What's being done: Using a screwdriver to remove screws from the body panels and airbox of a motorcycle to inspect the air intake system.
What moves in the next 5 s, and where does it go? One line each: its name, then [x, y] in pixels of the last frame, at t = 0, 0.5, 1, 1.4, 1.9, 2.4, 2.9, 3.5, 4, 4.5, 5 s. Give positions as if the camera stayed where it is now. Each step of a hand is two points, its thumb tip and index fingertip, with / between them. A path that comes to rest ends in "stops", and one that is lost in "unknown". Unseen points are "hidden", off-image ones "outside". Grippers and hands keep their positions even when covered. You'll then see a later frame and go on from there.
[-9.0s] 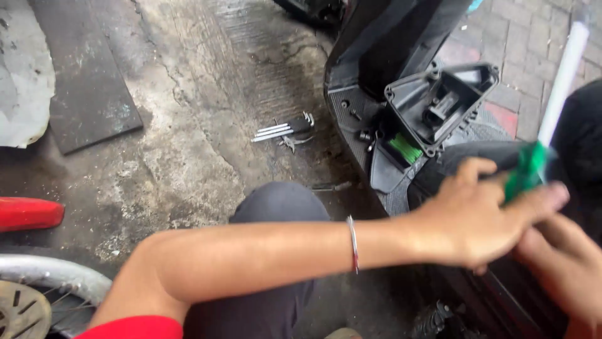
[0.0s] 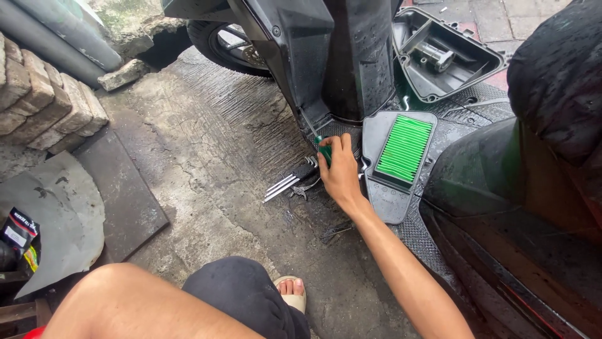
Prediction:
green-handled screwdriver: [320, 142] [321, 142] [315, 140] [320, 129] [315, 127] [318, 126] stops
right hand: [321, 154]/[323, 146] [330, 146]/[325, 146] [318, 144]/[319, 140] [316, 133]/[319, 132] [317, 133]/[318, 136] [322, 134]/[319, 143] [324, 132]/[319, 144] [325, 143]/[329, 128] [334, 130]/[328, 141] [325, 127]/[328, 135] [326, 132]/[333, 126]

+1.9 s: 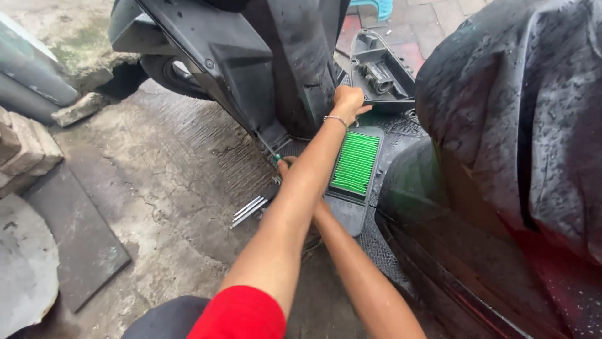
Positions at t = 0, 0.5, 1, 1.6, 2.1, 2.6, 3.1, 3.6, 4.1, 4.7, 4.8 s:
left hand: [358, 91]/[351, 94] [368, 120]/[366, 122] [342, 138]/[330, 149] [262, 159]/[268, 139] [274, 150]/[275, 149] [269, 153]/[275, 144] [267, 155]/[276, 145] [269, 156]/[278, 145] [273, 156]/[278, 140] [268, 151]/[273, 140] [270, 154]/[273, 138]
right hand: [279, 165]/[281, 167] [282, 166]/[281, 174] [284, 163]/[281, 175] [286, 174]/[289, 159] [293, 162]/[290, 172] [283, 160]/[288, 166] [285, 165]/[293, 158] [284, 173]/[286, 153] [291, 164]/[292, 155] [287, 167]/[290, 149] [287, 172]/[288, 154]

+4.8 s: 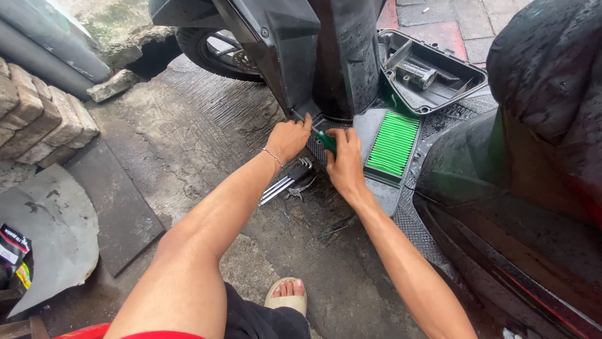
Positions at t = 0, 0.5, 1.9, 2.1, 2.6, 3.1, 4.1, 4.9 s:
left hand: [305, 134]/[308, 118] [301, 132]/[306, 117] [302, 124]/[303, 115] [305, 124]/[307, 121] [302, 128]/[307, 114] [304, 124]/[309, 120] [307, 138]/[318, 122] [283, 120]/[295, 108]

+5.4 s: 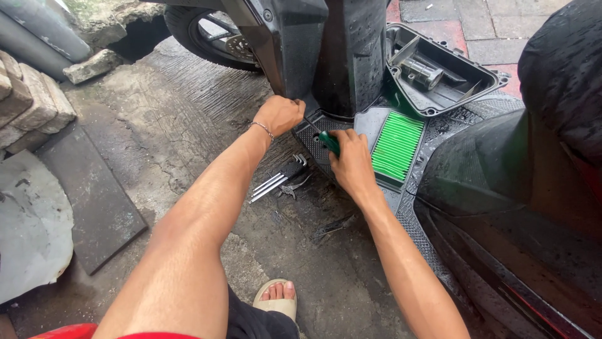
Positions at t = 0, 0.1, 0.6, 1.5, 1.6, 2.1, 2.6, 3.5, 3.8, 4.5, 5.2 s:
green-handled screwdriver: [325, 137] [328, 140] [359, 125] [356, 129] [356, 129] [356, 129] [354, 129] [360, 104] [339, 91] [321, 80] [289, 30]
left hand: [290, 111]/[294, 104] [290, 111]/[293, 103] [305, 132]/[312, 126] [310, 132]/[315, 133] [309, 132]/[315, 134] [311, 135]/[315, 138] [306, 133]/[312, 132] [295, 132]/[297, 131] [300, 125]/[304, 126] [298, 135]/[304, 134] [365, 78]/[364, 81]
right hand: [334, 155]/[332, 135] [338, 153]/[336, 135] [364, 138]/[365, 122] [361, 139]/[363, 124] [361, 139]/[363, 125] [361, 140]/[363, 125] [361, 141]/[361, 126] [370, 114]/[366, 103] [354, 114]/[354, 86] [340, 98]/[339, 56] [295, 27]/[341, 47]

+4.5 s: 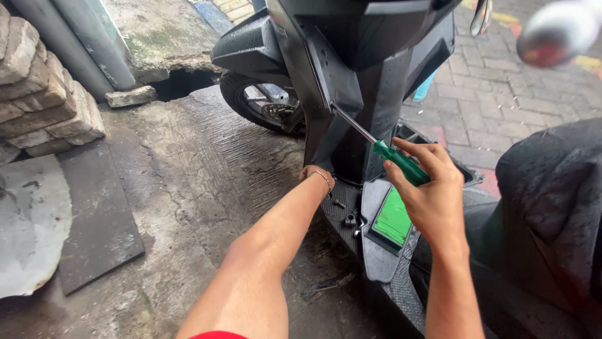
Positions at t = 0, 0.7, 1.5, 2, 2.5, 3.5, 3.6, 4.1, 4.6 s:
green-handled screwdriver: [381, 148] [374, 116] [376, 112] [377, 97] [379, 101] [377, 98] [378, 102] stops
left hand: [319, 187]/[322, 188] [386, 154]/[382, 155] [396, 143]/[395, 152] [402, 149]/[397, 149] [384, 172]/[377, 175] [365, 169]/[363, 171] [366, 169]/[363, 172] [363, 167]/[362, 171] [369, 169]/[365, 177]
right hand: [391, 162]/[397, 136] [384, 116]/[404, 132] [397, 128]/[387, 104] [396, 101]/[390, 79] [398, 105]/[404, 57] [389, 109]/[384, 68] [386, 115]/[393, 67] [383, 109]/[388, 79] [414, 105]/[389, 84]

